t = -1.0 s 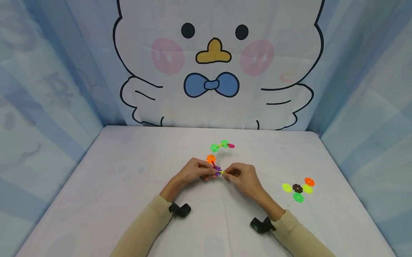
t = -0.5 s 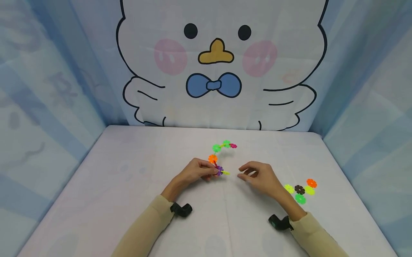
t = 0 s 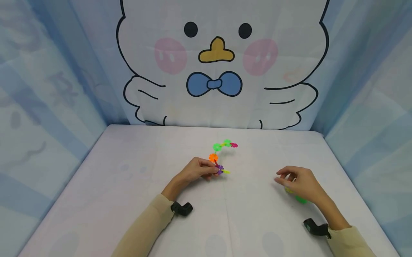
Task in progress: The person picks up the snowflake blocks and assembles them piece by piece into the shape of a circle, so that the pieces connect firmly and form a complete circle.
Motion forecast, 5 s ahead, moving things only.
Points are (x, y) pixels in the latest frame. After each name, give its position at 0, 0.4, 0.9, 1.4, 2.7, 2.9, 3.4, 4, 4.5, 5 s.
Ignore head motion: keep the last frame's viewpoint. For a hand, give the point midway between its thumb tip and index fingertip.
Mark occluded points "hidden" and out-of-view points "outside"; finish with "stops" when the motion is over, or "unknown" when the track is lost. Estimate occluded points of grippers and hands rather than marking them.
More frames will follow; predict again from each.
yellow snowflake block: (289, 191) (289, 191) (290, 187) (289, 187) (233, 175) (234, 176) (233, 176) stops
right hand: (276, 178) (289, 187) (290, 189) (289, 186) (235, 175) stops

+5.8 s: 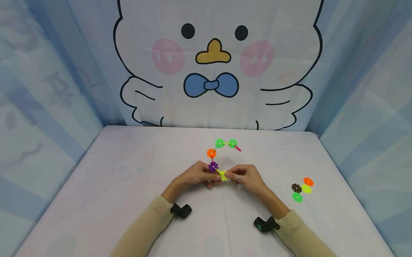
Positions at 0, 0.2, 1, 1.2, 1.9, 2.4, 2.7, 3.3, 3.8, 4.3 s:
orange snowflake block: (308, 182) (308, 182) (308, 182) (308, 181) (308, 179) (308, 182) (308, 181) (306, 179) (269, 171) (238, 173)
right hand: (227, 174) (227, 174) (248, 171) (271, 171) (310, 179) (311, 181) (311, 182) (307, 177) (270, 170) (240, 173)

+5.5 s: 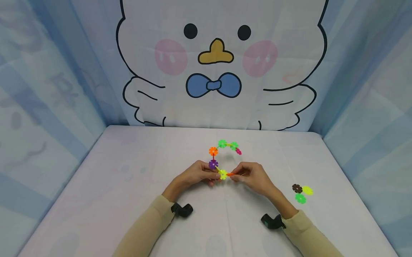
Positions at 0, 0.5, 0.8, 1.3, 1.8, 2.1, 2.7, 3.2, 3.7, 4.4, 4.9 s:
multicolored chain of snowflake blocks: (214, 151) (213, 151) (213, 151) (214, 150) (224, 148) stops
brown snowflake block: (297, 188) (297, 188) (297, 188) (297, 188) (297, 188) (297, 188) (297, 188) (297, 187) (297, 188) (261, 181) (235, 181)
right hand: (232, 176) (232, 176) (232, 176) (231, 175) (228, 177) (230, 178) (274, 177) (297, 188) (297, 188) (262, 180) (237, 180)

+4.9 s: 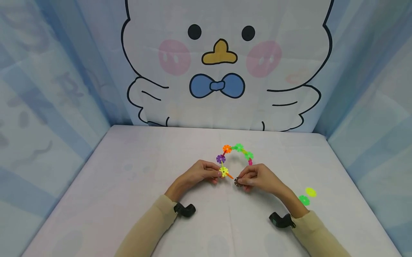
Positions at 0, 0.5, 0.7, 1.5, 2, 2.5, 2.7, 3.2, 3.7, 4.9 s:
yellow snowflake block: (224, 171) (224, 171) (224, 172) (224, 172) (224, 172) (223, 172) (224, 172) (223, 166) (222, 166) (219, 163)
orange snowflake block: (230, 176) (230, 176) (230, 177) (229, 177) (228, 178) (228, 177) (228, 176) (227, 171) (225, 172) (223, 170)
brown snowflake block: (238, 182) (236, 182) (236, 182) (233, 182) (233, 182) (233, 182) (232, 181) (231, 176) (229, 177) (227, 175)
right hand: (240, 181) (236, 181) (236, 181) (236, 180) (236, 181) (235, 180) (234, 179) (235, 176) (232, 176) (310, 189)

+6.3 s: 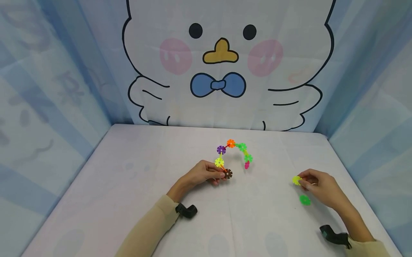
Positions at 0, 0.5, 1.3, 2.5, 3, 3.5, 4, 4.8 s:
yellow snowflake block: (297, 181) (256, 176) (235, 176) stops
right hand: (298, 180) (258, 176) (238, 176) (236, 176) (236, 176) (235, 177) (239, 176) (296, 193)

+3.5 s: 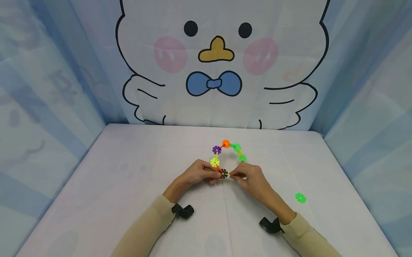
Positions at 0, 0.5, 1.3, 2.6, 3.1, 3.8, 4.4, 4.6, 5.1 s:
green snowflake block: (301, 198) (301, 198) (301, 198) (293, 192) (255, 184) (236, 176) stops
right hand: (231, 176) (236, 175) (292, 192) (292, 191) (257, 183) (237, 175) stops

